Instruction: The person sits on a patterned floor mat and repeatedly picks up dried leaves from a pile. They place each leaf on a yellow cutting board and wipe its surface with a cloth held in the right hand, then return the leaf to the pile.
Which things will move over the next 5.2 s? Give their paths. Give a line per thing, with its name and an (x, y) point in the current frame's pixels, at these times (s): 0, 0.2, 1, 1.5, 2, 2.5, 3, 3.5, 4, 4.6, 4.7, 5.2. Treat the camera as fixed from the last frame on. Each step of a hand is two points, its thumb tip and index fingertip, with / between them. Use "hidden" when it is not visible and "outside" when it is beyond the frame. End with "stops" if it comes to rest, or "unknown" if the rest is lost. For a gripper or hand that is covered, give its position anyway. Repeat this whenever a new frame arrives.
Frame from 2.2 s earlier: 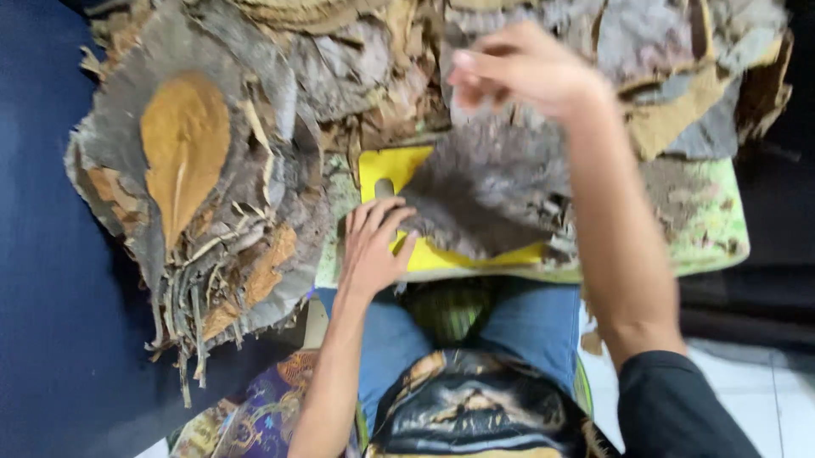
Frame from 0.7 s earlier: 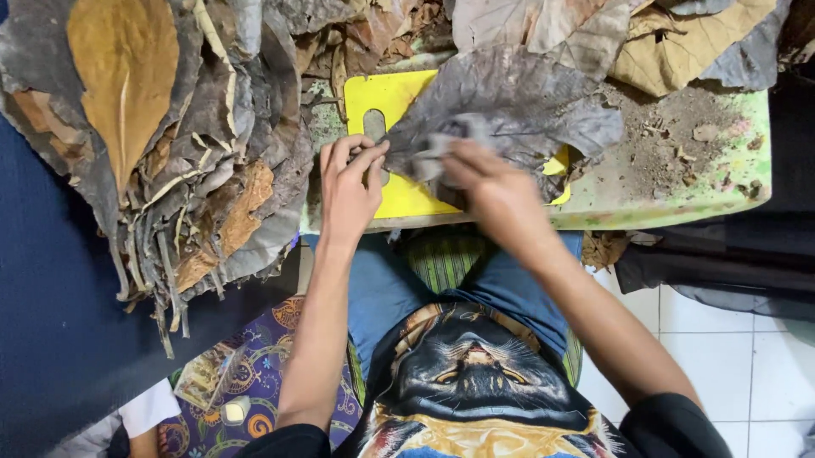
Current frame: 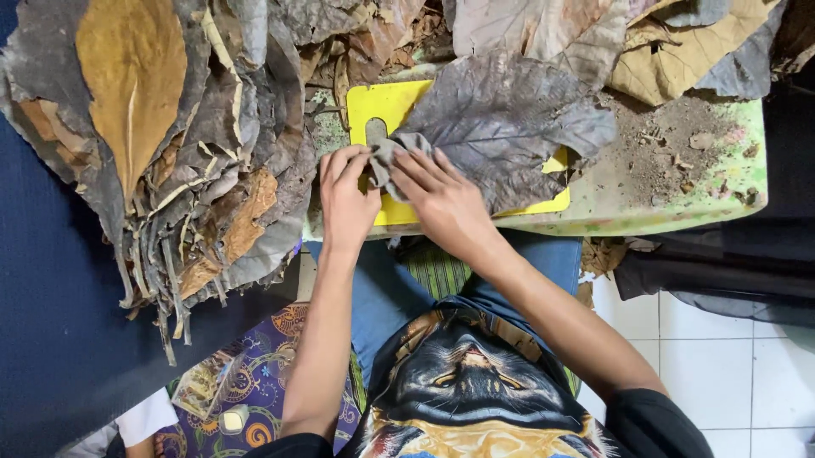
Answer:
large torn dried leaf, gray with tan underside: (503, 130) (490, 127) (489, 130) (502, 136) (483, 135) (492, 134) (497, 127) (495, 132) (501, 113) (489, 134) stops
small gray wiping cloth: (397, 160) (494, 165) (519, 145) (399, 163) (501, 130) (531, 174) (489, 172) (413, 168) (455, 146) (587, 110) (562, 113) (588, 134)
right hand: (418, 189)/(397, 171) (523, 180)/(498, 165) (548, 179)/(526, 159) (426, 192)/(396, 180) (537, 180)/(505, 148) (558, 207)/(531, 183) (505, 210)/(475, 191) (420, 201)/(398, 186) (489, 180)/(458, 158) (622, 148)/(593, 118) (598, 149)/(571, 115) (628, 165)/(602, 136)

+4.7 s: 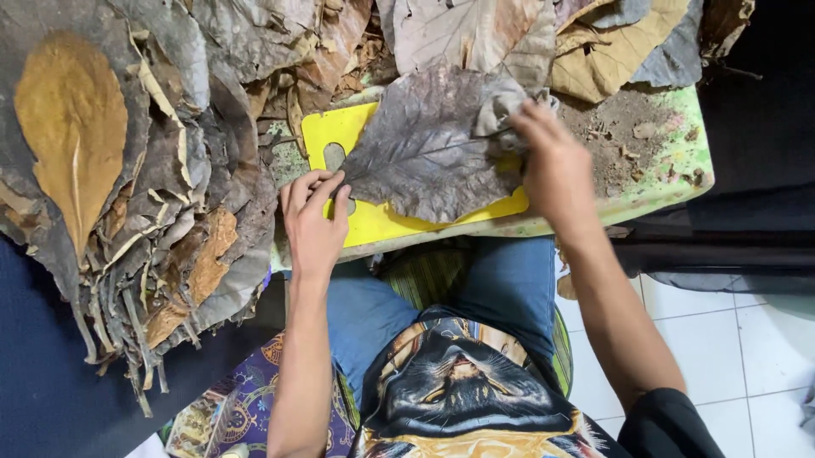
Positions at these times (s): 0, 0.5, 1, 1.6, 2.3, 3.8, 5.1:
large torn dried leaf, gray with tan underside: (442, 142) (440, 146) (435, 157) (460, 139) (454, 145) (433, 173) (443, 125)
small gray wiping cloth: (507, 114) (532, 132) (525, 157) (405, 138) (415, 134) (492, 114) (580, 147)
left hand: (348, 185)/(344, 174) (343, 193)/(342, 178) (337, 197)/(338, 187) (348, 198)/(345, 194) (348, 199)/(344, 198) (348, 206)/(343, 209) (320, 207)/(325, 190)
right hand: (546, 144)/(515, 116) (573, 157)/(544, 132) (577, 187)/(542, 156) (422, 166)/(397, 158) (435, 159)/(407, 147) (516, 149)/(489, 124) (589, 144)/(587, 123)

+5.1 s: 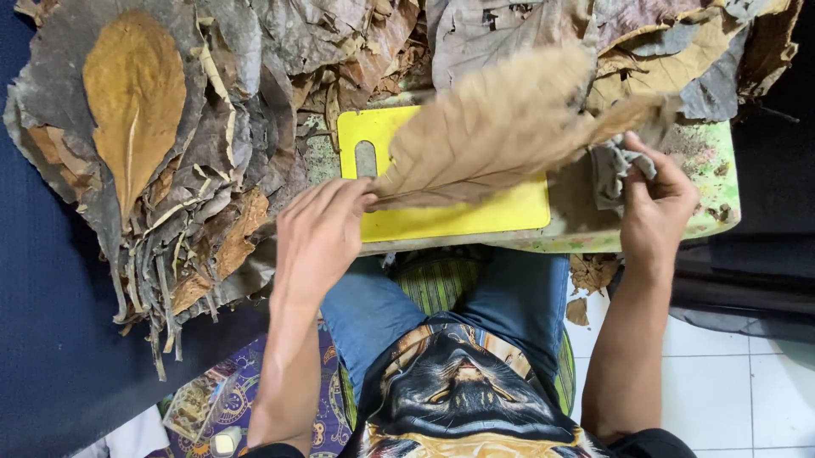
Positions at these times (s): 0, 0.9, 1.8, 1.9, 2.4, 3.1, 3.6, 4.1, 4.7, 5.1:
large torn dried leaf, gray with tan underside: (490, 134) (454, 155) (454, 134) (462, 146) (451, 161) (449, 164) (450, 161) (470, 155) (468, 156) (459, 164)
small gray wiping cloth: (616, 170) (567, 147) (437, 167) (417, 191) (544, 122) (498, 135) (523, 153) (424, 196) (393, 215) (554, 102)
left hand: (360, 198)/(369, 182) (358, 195)/(367, 184) (352, 195)/(371, 191) (352, 196)/(370, 191) (353, 198)/(374, 194) (356, 198)/(374, 193) (355, 199)/(373, 195) (356, 201)/(376, 196) stops
right hand: (626, 169)/(627, 148) (562, 168)/(565, 136) (474, 196)/(454, 168) (436, 213)/(410, 203) (559, 156)/(548, 132) (520, 176)/(498, 145) (542, 167)/(523, 164) (469, 225)/(436, 203) (432, 227)/(409, 219) (536, 141)/(530, 133)

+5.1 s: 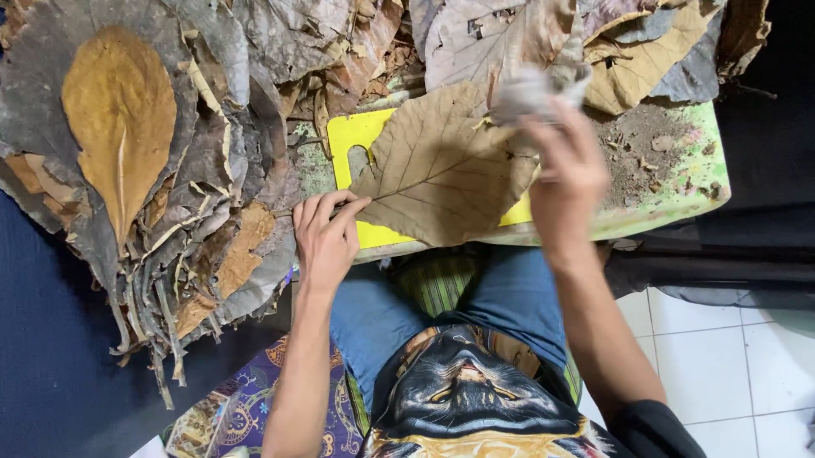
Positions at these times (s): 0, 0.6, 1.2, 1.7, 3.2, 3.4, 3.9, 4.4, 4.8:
large torn dried leaf, gray with tan underside: (446, 163) (436, 174) (431, 187) (432, 182) (442, 164) (443, 163) (445, 166) (445, 169) (448, 138)
small gray wiping cloth: (535, 95) (422, 110) (396, 115) (402, 116) (512, 136) (555, 122) (529, 149) (534, 142) (549, 144)
left hand: (348, 209)/(369, 202) (349, 213)/(367, 202) (347, 209)/(368, 203) (351, 214)/(368, 203) (342, 209)/(366, 202) (346, 219)/(365, 201) (387, 235)/(373, 200) (373, 215)/(384, 212) (323, 180)/(330, 173)
right hand: (520, 135)/(513, 128) (450, 133)/(424, 123) (417, 150)/(395, 146) (427, 143)/(408, 140) (546, 156)/(520, 142) (579, 158)/(562, 133) (535, 182)/(531, 155) (542, 175)/(538, 153) (551, 168)/(547, 154)

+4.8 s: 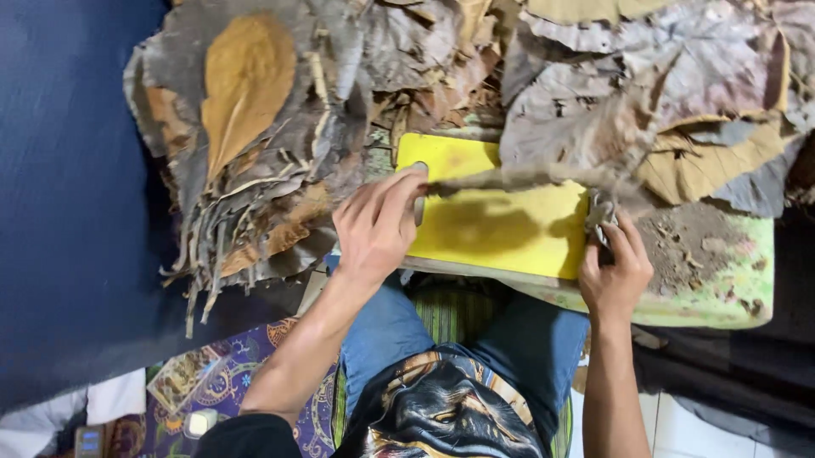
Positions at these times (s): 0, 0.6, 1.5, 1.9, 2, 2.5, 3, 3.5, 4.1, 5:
large torn dried leaf, gray with tan underside: (528, 178) (229, 68) (271, 130) stops
small gray wiping cloth: (601, 216) (591, 215) (592, 215) (596, 217) (597, 216) (589, 213) (603, 234) (617, 253) (453, 218) (535, 234)
oval pointed dried leaf, gray with tan underside: (596, 8) (596, 8) (596, 8) outside outside (679, 43) (547, 235) (527, 220) (533, 219) (516, 214)
left hand: (418, 180)/(425, 176) (182, 162)/(174, 126) (469, 6)/outside outside outside (493, 1)/outside (442, 203)/(446, 202) (430, 217)/(434, 207) (418, 217)/(427, 214) (420, 217)/(430, 213)
right hand: (597, 238)/(598, 224) (601, 245)/(605, 219) (599, 247)/(605, 223) (602, 250)/(609, 226) (604, 250)/(611, 224) (597, 241)/(600, 220) (588, 254)/(589, 243) (622, 255)/(610, 238) (447, 245)/(437, 230) (561, 272)/(546, 237)

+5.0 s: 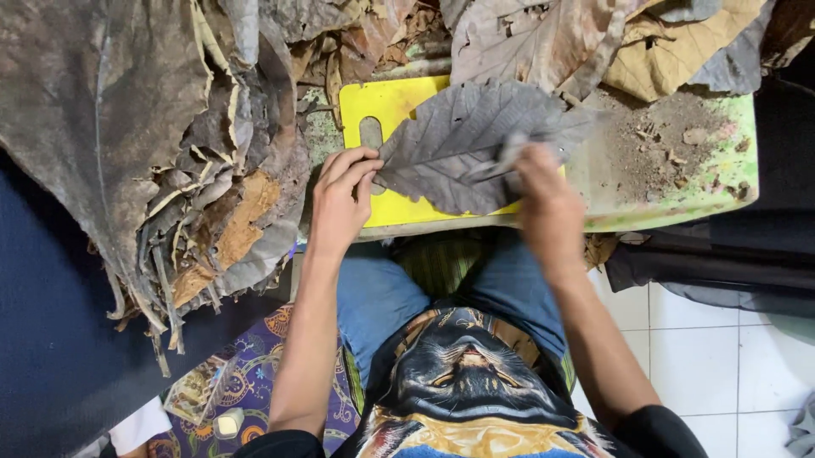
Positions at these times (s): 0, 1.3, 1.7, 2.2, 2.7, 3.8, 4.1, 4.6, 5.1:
small gray wiping cloth: (503, 160) (439, 168) (463, 136) (567, 129) (455, 163) (445, 167) (557, 136) (389, 159) (544, 111)
oval pointed dried leaf, gray with tan underside: (476, 145) (494, 135) (494, 137) (479, 147) (494, 143) (499, 143) (479, 152) (495, 155) (477, 162)
right hand: (538, 196)/(516, 162) (477, 205)/(450, 182) (491, 171)/(464, 151) (609, 169)/(583, 139) (490, 191)/(474, 175) (466, 213)/(439, 190) (571, 188)/(550, 151) (415, 180)/(388, 168) (568, 146)/(533, 118)

